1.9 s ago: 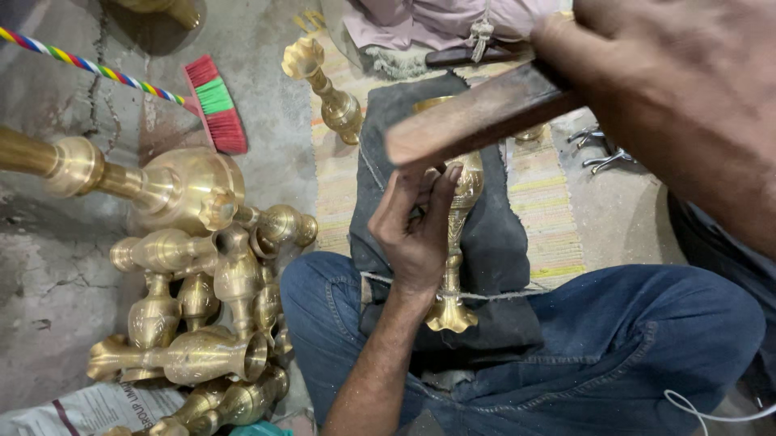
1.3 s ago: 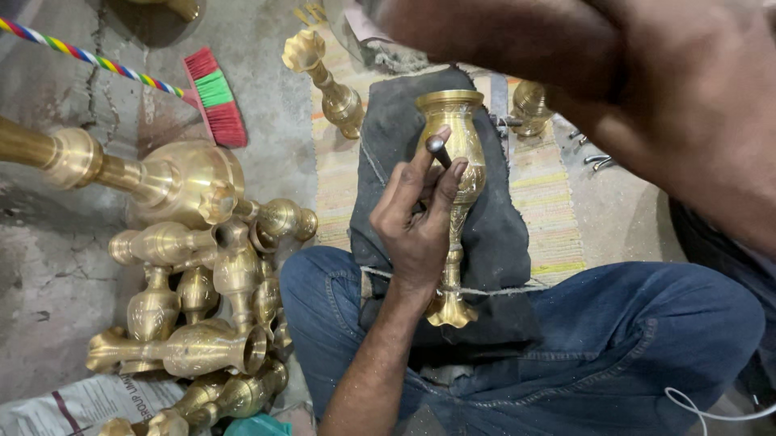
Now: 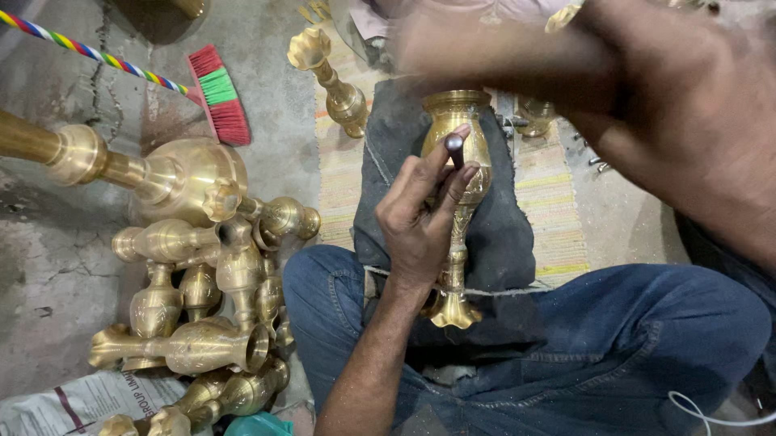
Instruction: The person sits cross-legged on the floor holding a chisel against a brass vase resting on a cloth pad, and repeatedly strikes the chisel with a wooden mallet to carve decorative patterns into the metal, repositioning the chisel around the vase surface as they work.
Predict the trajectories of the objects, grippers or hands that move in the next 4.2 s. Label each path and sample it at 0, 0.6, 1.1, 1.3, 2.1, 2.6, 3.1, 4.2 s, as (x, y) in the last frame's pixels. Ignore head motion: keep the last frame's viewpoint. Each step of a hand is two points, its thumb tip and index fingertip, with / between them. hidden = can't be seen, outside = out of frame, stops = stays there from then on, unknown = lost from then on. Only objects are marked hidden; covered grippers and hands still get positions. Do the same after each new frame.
wooden mallet stick: (521, 58) (504, 104) (501, 89) (495, 108) (481, 59) (542, 58) outside (543, 63)
small dark metal chisel: (456, 151) (458, 158) (456, 165) (458, 168) (453, 131) (474, 125) (472, 124) (459, 117)
left hand: (470, 175)/(455, 141) (470, 177)/(454, 144) (467, 182)/(459, 161) (463, 186)/(460, 166) (458, 157)/(446, 117) (474, 157)/(467, 118) (472, 160)/(466, 116) (467, 153)/(461, 119)
right hand: (569, 101)/(557, 45) (569, 104)/(568, 46) (545, 120)/(558, 66) (540, 126)/(558, 77) (475, 114)/(476, 75) (565, 80)/(570, 24) (577, 46)/(600, 20) (558, 74)/(571, 43)

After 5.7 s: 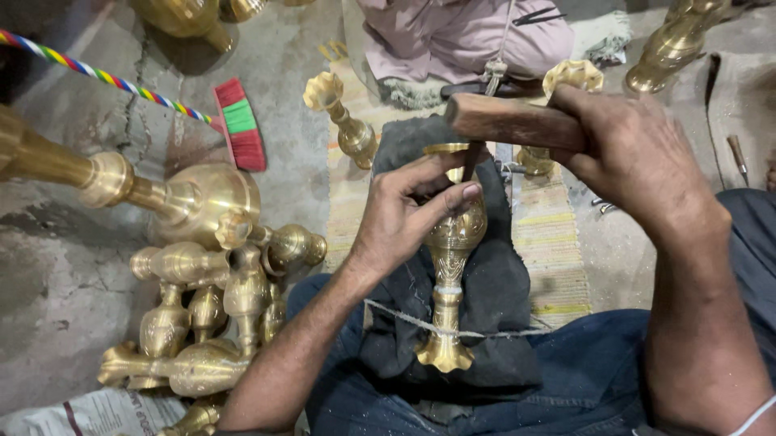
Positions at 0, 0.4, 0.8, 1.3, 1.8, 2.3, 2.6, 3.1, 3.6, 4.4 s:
wooden mallet stick: (527, 124) (614, 74) (532, 121) (566, 68) (566, 75) (528, 121) (565, 74) (524, 117) (551, 83) (474, 146)
small dark metal chisel: (470, 163) (469, 158) (471, 160) (471, 157) (464, 154) (466, 157) (467, 153) (467, 153) (466, 149) (354, 187)
left hand: (470, 189)/(469, 156) (473, 190)/(470, 154) (471, 189)/(467, 159) (472, 189)/(469, 153) (468, 185)/(465, 151) (470, 185)/(465, 155) (467, 185)/(462, 153) (469, 184)/(468, 155) (470, 182)/(465, 150) (380, 176)/(370, 151)
right hand: (555, 140)/(559, 117) (554, 99)/(563, 92) (550, 139)/(560, 109) (539, 139)/(545, 99) (554, 107)/(575, 80) (547, 146)/(551, 95) (544, 137)/(551, 107) (550, 138)/(560, 104) (560, 136)/(566, 96) (471, 216)/(485, 120)

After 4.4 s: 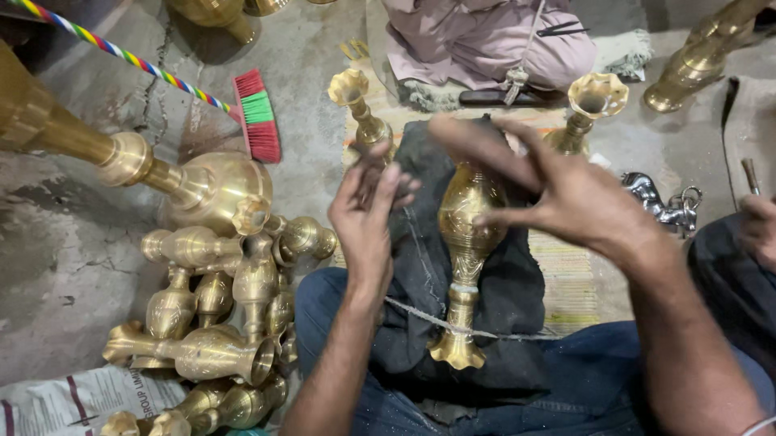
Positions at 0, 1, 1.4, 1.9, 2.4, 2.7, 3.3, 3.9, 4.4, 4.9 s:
wooden mallet stick: (491, 153) (505, 153) (533, 166) (537, 173) (542, 158) (528, 175) (541, 157) (540, 158) (521, 170) (523, 101)
small dark metal chisel: (370, 184) (473, 196) (472, 206) (468, 207) (469, 209) (466, 208) (467, 200) (471, 201) (475, 204) (468, 205)
left hand: (396, 175)/(387, 149) (485, 218)/(477, 180) (480, 221)/(466, 197) (478, 220)/(465, 198) (481, 227)/(468, 202) (476, 225)/(468, 198) (476, 222)/(468, 193) (479, 224)/(473, 192) (476, 224)/(475, 197) (470, 224)/(473, 194)
right hand: (483, 221)/(503, 127) (498, 221)/(508, 129) (583, 162)/(587, 116) (591, 170)/(605, 135) (584, 177)/(603, 149) (578, 177)/(606, 133) (577, 165)/(607, 151) (572, 175)/(581, 136) (549, 168)/(573, 121) (497, 153)/(521, 125)

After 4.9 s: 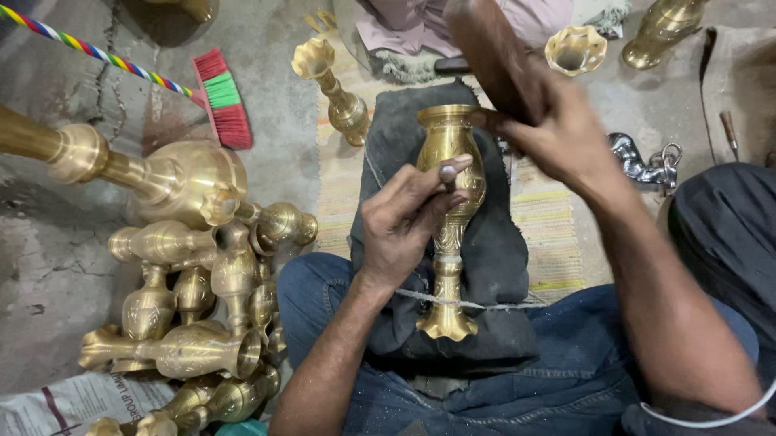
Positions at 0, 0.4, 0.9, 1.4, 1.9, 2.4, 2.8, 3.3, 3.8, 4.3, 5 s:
wooden mallet stick: (500, 63) (458, 81) (506, 114) (585, 86) (574, 98) (534, 128) (543, 123) (552, 125) (570, 101) (560, 103) (499, 137)
small dark metal chisel: (449, 178) (408, 159) (474, 169) (478, 171) (484, 167) (464, 178) (474, 177) (478, 179) (465, 156) (480, 164) hidden
left hand: (452, 197)/(453, 165) (428, 180)/(422, 146) (467, 195)/(472, 160) (467, 200)/(473, 160) (468, 198)/(471, 169) (472, 196)/(479, 157) (473, 197)/(482, 163) (469, 200)/(479, 162) (468, 190)/(475, 157) (467, 194)/(472, 155) (456, 182)/(458, 159)
right hand: (476, 121)/(499, 90) (453, 123)/(489, 106) (518, 119)/(530, 74) (539, 111)/(557, 79) (547, 107)/(563, 90) (562, 95)/(569, 78) (539, 101)/(552, 83) (564, 98)/(563, 84) (579, 88)/(593, 74) (557, 111)/(567, 77) (541, 123)/(549, 97)

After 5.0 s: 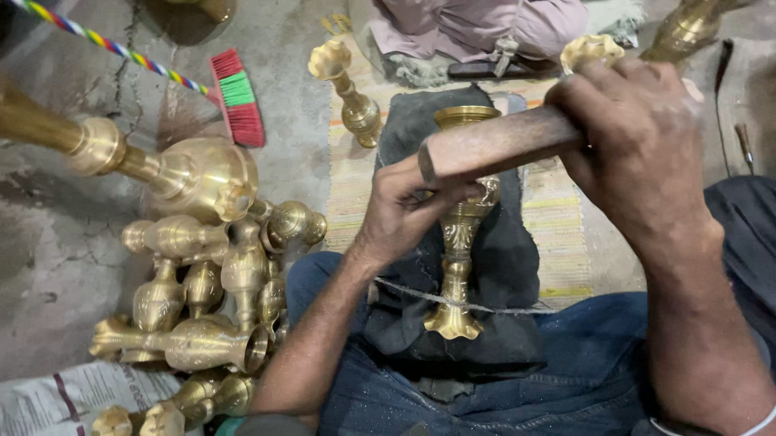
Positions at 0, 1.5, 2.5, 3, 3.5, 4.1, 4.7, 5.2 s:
wooden mallet stick: (512, 142) (542, 112) (544, 144) (619, 107) (645, 88) (680, 81) (655, 94) (570, 152)
small dark metal chisel: hidden (493, 164) (501, 167) (504, 169) (507, 169) (511, 172) (515, 173) (521, 175)
left hand: (468, 185)/(470, 163) (486, 196)/(488, 159) (489, 200)/(498, 162) (487, 200)/(499, 160) (490, 196)/(493, 164) (494, 202)/(513, 157) (493, 201)/(513, 159) (499, 200)/(519, 163)
right hand: (554, 129)/(564, 104) (558, 117)/(577, 89) (583, 124)/(599, 112) (574, 108)/(591, 107) (580, 128)/(603, 106) (579, 112)/(605, 108) (577, 113)/(599, 107) (581, 112)/(609, 113)

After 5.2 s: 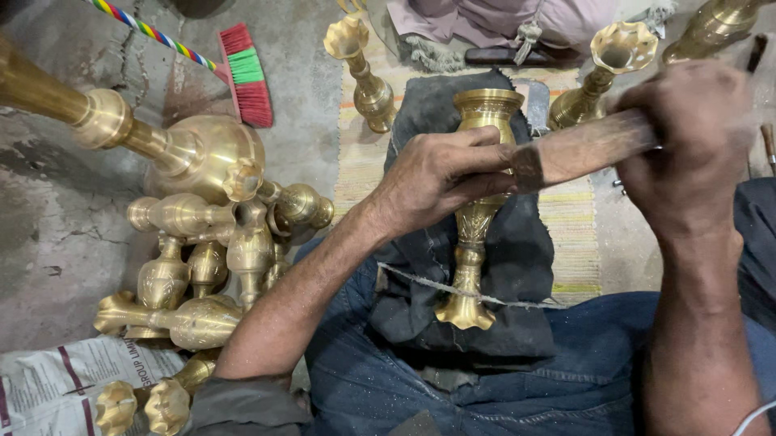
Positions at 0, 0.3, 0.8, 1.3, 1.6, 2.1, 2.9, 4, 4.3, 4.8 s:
wooden mallet stick: (590, 145) (705, 96) (581, 149) (567, 123) (561, 119) (690, 77) (625, 113) (661, 94) (668, 79) (634, 108)
small dark metal chisel: (539, 167) (543, 169) (523, 165) (505, 161) (505, 159) (506, 152) (512, 147) (516, 142) stops
left hand: (513, 193)/(538, 155) (515, 196)/(543, 154) (501, 194)/(518, 165) (491, 181)/(494, 153) (489, 185)/(498, 152) (487, 179)/(504, 141) (495, 180)/(509, 141) (496, 176)/(514, 132) (498, 168)/(516, 124) (493, 173)/(509, 140)
right hand: (606, 105)/(636, 107) (614, 106)/(643, 92) (603, 116)/(620, 105) (604, 123)/(616, 100) (610, 122)/(623, 100) (599, 120)/(634, 98) (603, 125)/(616, 116) (595, 113)/(612, 112) (597, 120)/(614, 114) (593, 125)/(617, 113)

